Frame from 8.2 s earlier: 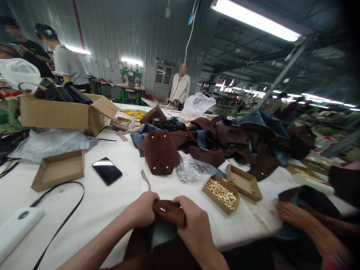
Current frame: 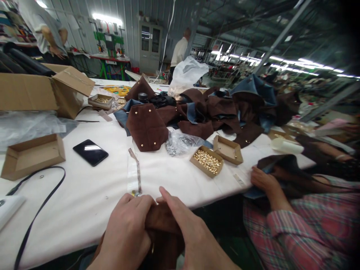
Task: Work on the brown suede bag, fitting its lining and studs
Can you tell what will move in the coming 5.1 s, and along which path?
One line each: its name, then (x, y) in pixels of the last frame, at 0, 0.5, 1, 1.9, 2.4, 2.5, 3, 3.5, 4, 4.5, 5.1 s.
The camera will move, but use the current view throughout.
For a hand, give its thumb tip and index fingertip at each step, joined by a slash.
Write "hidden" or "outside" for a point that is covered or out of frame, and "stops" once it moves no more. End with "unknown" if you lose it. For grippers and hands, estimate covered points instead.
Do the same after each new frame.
brown suede bag with blue lining and black strap: (162, 236) (159, 236) (142, 250) (139, 249) (141, 246) (142, 245) (140, 238) (131, 242) (132, 242) (130, 246) (129, 247)
left hand: (137, 227)/(152, 217) (117, 228)/(129, 190) unknown
right hand: outside/(158, 195) (185, 203)/(173, 189) (149, 200)/(140, 164) (141, 200)/(139, 200) (130, 212)/(130, 202) (130, 212)/(131, 206) (130, 212)/(128, 217) (132, 218)/(129, 223) (132, 216)/(129, 223) (133, 216)/(130, 225) (132, 221)/(130, 230)

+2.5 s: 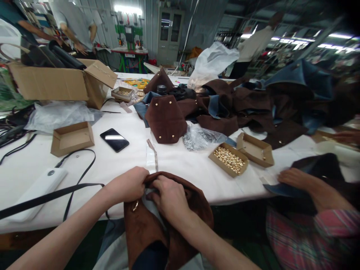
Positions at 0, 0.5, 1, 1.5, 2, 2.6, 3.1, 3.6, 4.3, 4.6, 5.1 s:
brown suede bag with blue lining and black strap: (161, 227) (160, 220) (152, 221) (153, 222) (151, 225) (150, 226) (148, 224) (146, 222) (144, 223) (142, 223) (140, 224)
left hand: (141, 184)/(145, 188) (137, 187)/(143, 188) (137, 196)/(139, 194) (131, 194)/(137, 193) (131, 197)/(135, 195) (131, 198)/(137, 196) (138, 202)/(139, 201) (131, 208)/(140, 202) (133, 212)/(151, 195) (138, 209)/(149, 195) (135, 210)/(149, 195)
right hand: (150, 196)/(151, 191) (151, 196)/(150, 201) (153, 201)/(150, 206) (153, 200)/(151, 206) (154, 200)/(151, 207) (153, 204)/(151, 211) (154, 205)/(151, 212) (153, 205)/(152, 210) stops

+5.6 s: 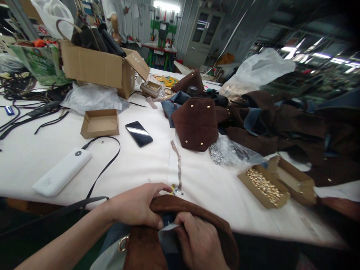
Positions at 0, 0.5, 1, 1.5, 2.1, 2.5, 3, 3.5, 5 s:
brown suede bag with blue lining and black strap: (166, 240) (166, 242) (165, 246) (163, 245) (158, 244) (153, 244) (154, 234) (148, 231) (151, 226)
left hand: (160, 231)/(174, 195) (165, 225)/(175, 199) (151, 206)/(162, 195) (154, 209)/(153, 206) (144, 198)/(153, 193) (146, 208)/(153, 201) (139, 201)/(146, 194) (144, 203)/(143, 192) (142, 199)/(140, 196)
right hand: (180, 224)/(179, 230) (180, 223)/(179, 229) (177, 218)/(177, 221) (174, 217)/(175, 222) (171, 212)/(172, 217) (167, 219)/(163, 223) (163, 206)/(159, 211) stops

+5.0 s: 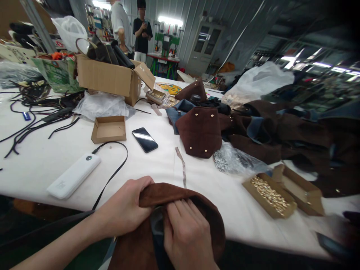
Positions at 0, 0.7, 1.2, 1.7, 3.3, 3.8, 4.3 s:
brown suede bag with blue lining and black strap: (160, 231) (173, 239) (171, 237) (165, 235) hidden hidden outside
left hand: (151, 204)/(149, 201) (154, 209)/(167, 209) (142, 208)/(164, 187) (153, 207)/(163, 202) unknown
right hand: (170, 211)/(165, 216) (188, 206)/(190, 192) (183, 210)/(177, 198) (172, 234)/(169, 225) outside/(336, 207) (286, 201)/(281, 203) (293, 216)/(282, 205)

